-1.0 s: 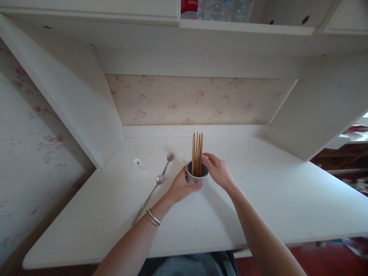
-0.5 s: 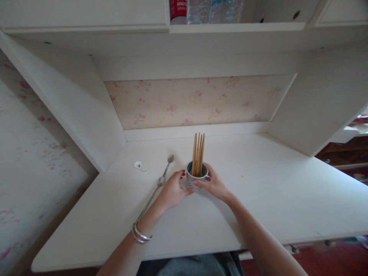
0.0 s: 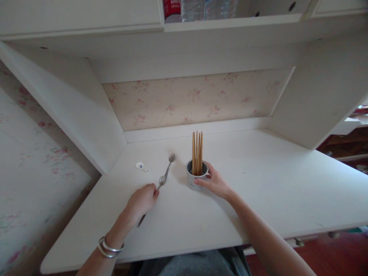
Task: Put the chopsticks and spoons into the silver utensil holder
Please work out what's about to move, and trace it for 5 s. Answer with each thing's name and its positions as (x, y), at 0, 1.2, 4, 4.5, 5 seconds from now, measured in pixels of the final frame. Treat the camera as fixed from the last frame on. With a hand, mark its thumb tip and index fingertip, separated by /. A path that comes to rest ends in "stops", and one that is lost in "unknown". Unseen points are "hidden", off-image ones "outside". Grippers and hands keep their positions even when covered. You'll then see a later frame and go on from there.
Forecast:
metal spoon: (153, 197) (184, 155) (183, 160) stops
metal spoon: (168, 167) hidden (199, 156) (204, 160) (202, 160)
left hand: (157, 191)/(155, 196) (187, 153)/(184, 153) (204, 186)/(194, 166) stops
right hand: (196, 181)/(198, 162) (194, 184)/(196, 163) (193, 160)/(193, 163) (202, 164)/(202, 167) (200, 165)/(205, 157)

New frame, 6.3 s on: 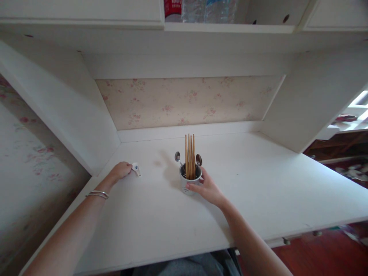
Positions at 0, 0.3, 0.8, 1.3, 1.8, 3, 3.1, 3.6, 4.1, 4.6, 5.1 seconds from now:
silver utensil holder: (191, 179) (192, 179) (192, 180) (193, 179) (201, 171) (236, 155) stops
metal spoon: (179, 162) (179, 162) (179, 162) (179, 162) (192, 153) (234, 138) stops
metal spoon: (198, 163) (198, 163) (198, 163) (198, 163) (210, 155) (248, 142) stops
white ceramic spoon: (136, 168) (139, 167) (174, 150) (191, 166) (201, 162) (239, 147) stops
bunch of wooden chopsticks: (190, 156) (190, 156) (190, 156) (190, 156) (203, 145) (242, 134) stops
left hand: (132, 167)/(131, 172) (134, 162)/(133, 166) (164, 143)/(161, 147) (185, 164)/(182, 169) (172, 173)/(173, 178) (174, 182)/(176, 187) (174, 182)/(176, 187) (173, 185)/(176, 181) (172, 188)/(176, 187) (173, 188)/(176, 188) (173, 188)/(177, 185)
right hand: (188, 185)/(191, 168) (188, 185)/(191, 168) (188, 185)/(191, 167) (188, 185)/(191, 168) (200, 172)/(204, 161) (238, 157)/(244, 147) (245, 156)/(255, 148) (176, 185)/(175, 187) stops

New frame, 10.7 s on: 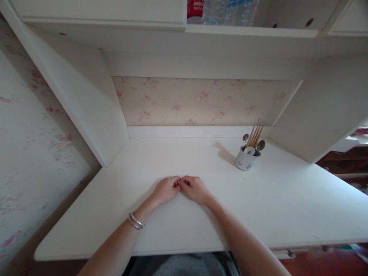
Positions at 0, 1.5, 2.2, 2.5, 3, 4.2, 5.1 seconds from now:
silver utensil holder: (246, 158) (246, 158) (246, 158) (246, 158) (246, 158) (231, 155) (173, 189)
metal spoon: (246, 141) (246, 141) (246, 141) (246, 141) (246, 141) (223, 139) hidden
metal spoon: (260, 147) (260, 147) (260, 147) (260, 147) (260, 147) (236, 142) hidden
white ceramic spoon: (250, 151) (250, 151) (250, 151) (250, 151) (250, 151) (230, 147) hidden
bunch of wooden chopsticks: (254, 138) (254, 138) (254, 138) (254, 138) (254, 138) (228, 136) (150, 168)
left hand: (179, 186)/(182, 185) (178, 186)/(182, 185) (179, 186)/(182, 185) (178, 186)/(182, 185) (179, 186)/(182, 185) (180, 169)/(180, 163) (144, 159)/(157, 161)
right hand: (181, 183)/(178, 186) (181, 182)/(178, 186) (182, 182)/(179, 187) (181, 182)/(179, 187) (181, 182)/(178, 186) (220, 159)/(228, 153) (180, 174)/(162, 190)

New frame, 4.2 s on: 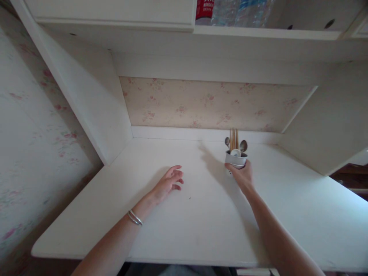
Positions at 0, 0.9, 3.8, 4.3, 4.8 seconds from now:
silver utensil holder: (236, 162) (173, 195) (181, 206) (187, 182) (177, 144)
white ceramic spoon: (236, 153) hidden (144, 144) stops
bunch of wooden chopsticks: (234, 142) (150, 172) hidden (154, 151) (151, 148)
left hand: (181, 173)/(182, 167) (146, 161)/(158, 163) unknown
right hand: (224, 165)/(233, 159) (181, 180)/(161, 195) (182, 197)/(173, 199) (187, 180)/(184, 175) (171, 146)/(181, 140)

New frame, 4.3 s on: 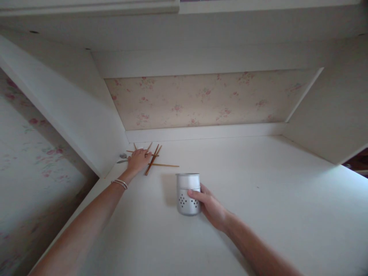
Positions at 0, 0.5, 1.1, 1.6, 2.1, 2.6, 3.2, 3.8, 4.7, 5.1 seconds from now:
silver utensil holder: (189, 194) (175, 147) (168, 145) stops
bunch of wooden chopsticks: (151, 158) (146, 155) (144, 156) (144, 162) stops
left hand: (150, 154)/(149, 153) (147, 169)/(153, 165) (140, 167)/(143, 164) (191, 187)/(194, 183) (196, 197)/(198, 191) stops
right hand: (189, 192)/(185, 185) (169, 150)/(179, 143) (173, 155)/(182, 145) (188, 196)/(185, 199) (192, 206)/(188, 210) stops

